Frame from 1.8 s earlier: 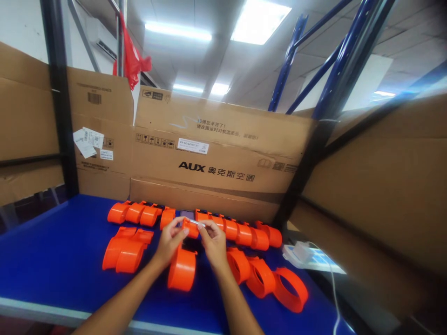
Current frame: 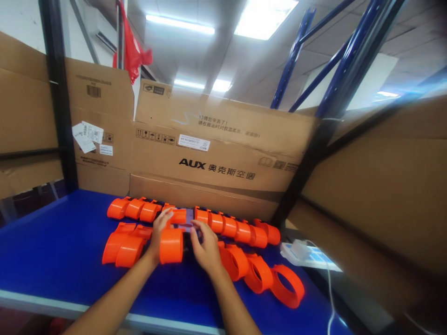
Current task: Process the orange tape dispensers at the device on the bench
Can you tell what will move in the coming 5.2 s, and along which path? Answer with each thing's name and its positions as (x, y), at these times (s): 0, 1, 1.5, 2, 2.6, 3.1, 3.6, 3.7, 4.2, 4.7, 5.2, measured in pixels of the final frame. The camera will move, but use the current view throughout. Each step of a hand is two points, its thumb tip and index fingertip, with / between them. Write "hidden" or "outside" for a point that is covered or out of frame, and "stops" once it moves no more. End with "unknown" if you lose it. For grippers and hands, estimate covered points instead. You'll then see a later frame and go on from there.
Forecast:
orange tape dispenser: (172, 241) (201, 216) (196, 218) (178, 203) (148, 210) (150, 215) stops
orange tape dispenser: (148, 211) (148, 211) (149, 211) (147, 190) (165, 172) (170, 189) (190, 208) (196, 218) (194, 238) (185, 252) (187, 256)
left hand: (172, 210)/(174, 209) (186, 227)/(190, 218) (147, 217)/(157, 199) (146, 199)/(153, 179) (166, 179)/(163, 158) (171, 196)/(173, 175) (186, 222)/(196, 199) (192, 235)/(205, 210) (193, 216)/(193, 209) (186, 221)/(184, 219) (187, 226)/(187, 219)
right hand: (194, 230)/(190, 221) (200, 225)/(210, 207) (199, 222)/(201, 208) (177, 212)/(184, 197) (146, 221)/(150, 199) (158, 222)/(162, 199) (198, 194)/(197, 190) (199, 199)/(198, 194) (199, 214)/(198, 204) (195, 229)/(196, 235) (196, 237)/(196, 239)

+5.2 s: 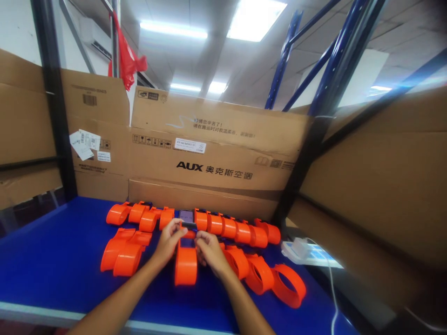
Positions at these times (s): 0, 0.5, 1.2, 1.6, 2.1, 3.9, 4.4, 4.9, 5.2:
orange tape dispenser: (186, 260) (188, 256) (185, 259) (185, 258) (182, 257) (174, 249) (172, 250) (172, 252) (174, 255)
left hand: (186, 229)/(185, 222) (188, 226)/(187, 219) (189, 228)/(187, 218) (189, 228)/(188, 218) (186, 224)/(187, 218) (176, 218)/(176, 224) (176, 217)/(176, 227) (178, 219)/(174, 227) (180, 221)/(178, 225)
right hand: (196, 239)/(195, 241) (197, 234)/(196, 239) (196, 236)/(197, 247) (197, 236)/(198, 247) (194, 237)/(194, 240) (203, 240)/(200, 239) (205, 240)/(197, 242) (201, 245)/(197, 249) (199, 244)/(196, 250)

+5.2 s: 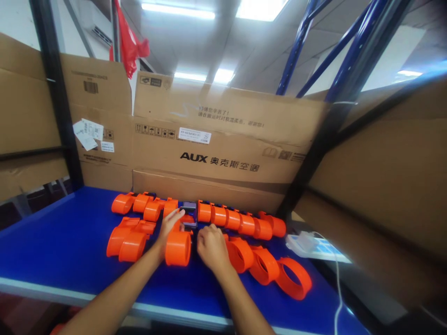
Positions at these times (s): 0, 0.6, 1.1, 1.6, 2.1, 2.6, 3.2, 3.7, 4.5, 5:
orange tape dispenser: (178, 244) (186, 255) (186, 257) (184, 249) (187, 250) (188, 252) (187, 251) (186, 256) (178, 257) (183, 255)
left hand: (184, 212)/(182, 216) (193, 217)/(192, 215) (193, 219)/(192, 221) (188, 213)/(188, 217) (191, 214)/(191, 216) (194, 217)/(192, 219) (193, 217)/(191, 218) (192, 216)/(193, 220) (190, 215)/(192, 225) (190, 215)/(191, 220)
right hand: (203, 234)/(199, 240) (199, 227)/(200, 216) (198, 228)/(195, 218) (197, 228)/(194, 212) (200, 229)/(195, 215) (200, 231)/(197, 214) (200, 230)/(196, 214) (198, 227)/(198, 217) (207, 222)/(201, 223) (205, 226)/(202, 219)

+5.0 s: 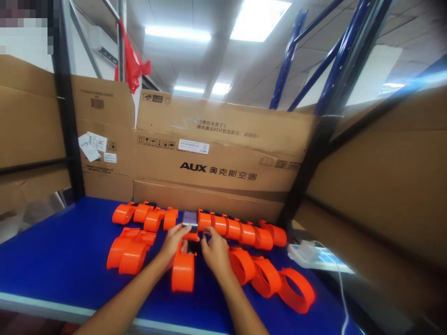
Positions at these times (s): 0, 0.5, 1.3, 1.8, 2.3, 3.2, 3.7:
orange tape dispenser: (183, 267) (187, 267) (187, 260) (184, 256) (182, 252) (186, 268) (186, 267)
right hand: (205, 236)/(202, 229) (202, 233)/(199, 226) (204, 230)/(204, 220) (197, 238)/(195, 232) (199, 231)/(195, 223) (199, 227)/(198, 228) (200, 227)/(199, 228)

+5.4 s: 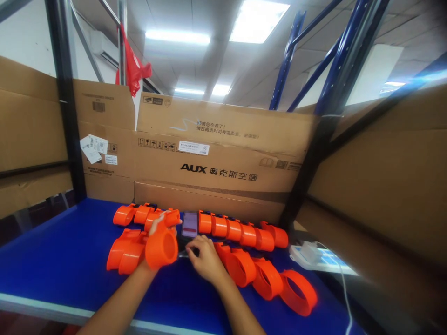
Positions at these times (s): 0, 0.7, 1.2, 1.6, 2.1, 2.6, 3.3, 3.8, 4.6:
orange tape dispenser: (162, 244) (178, 235) (194, 234) (196, 228) (182, 217) (180, 215) (168, 222) stops
orange tape dispenser: (142, 215) (142, 215) (142, 215) (142, 215) (145, 213) (143, 201) (158, 190) (185, 210) (193, 243)
orange tape dispenser: (168, 218) (168, 218) (168, 218) (168, 218) (168, 218) (168, 218) (157, 217) stops
left hand: (167, 212)/(170, 214) (169, 214)/(170, 213) (185, 220)/(188, 214) (184, 233)/(185, 220) (141, 219)/(156, 202) (138, 212)/(152, 195) (154, 200)/(168, 181) (179, 222)/(197, 202) (188, 221)/(190, 212)
right hand: (190, 248)/(187, 250) (186, 258)/(190, 226) (188, 252)/(199, 219) (192, 242)/(203, 217) (178, 225)/(185, 206) (174, 223)/(181, 208) (169, 230)/(172, 212) (197, 206)/(196, 201) (201, 223)/(198, 214)

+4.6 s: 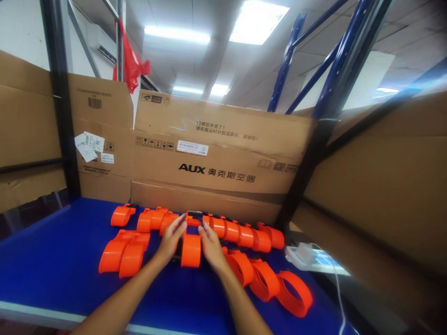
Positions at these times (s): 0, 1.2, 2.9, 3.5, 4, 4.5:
orange tape dispenser: (191, 246) (184, 261) (173, 250) (169, 249) (176, 257) (183, 268)
left hand: (186, 223)/(188, 214) (188, 229)/(188, 224) (177, 218)/(182, 228) (171, 217)/(174, 225) (180, 223)/(179, 225) (188, 229)/(189, 229)
right hand: (200, 225)/(196, 216) (197, 240)/(197, 246) (197, 237)/(194, 235) (190, 249)/(187, 251) (193, 235)/(195, 223) (193, 238)/(194, 226)

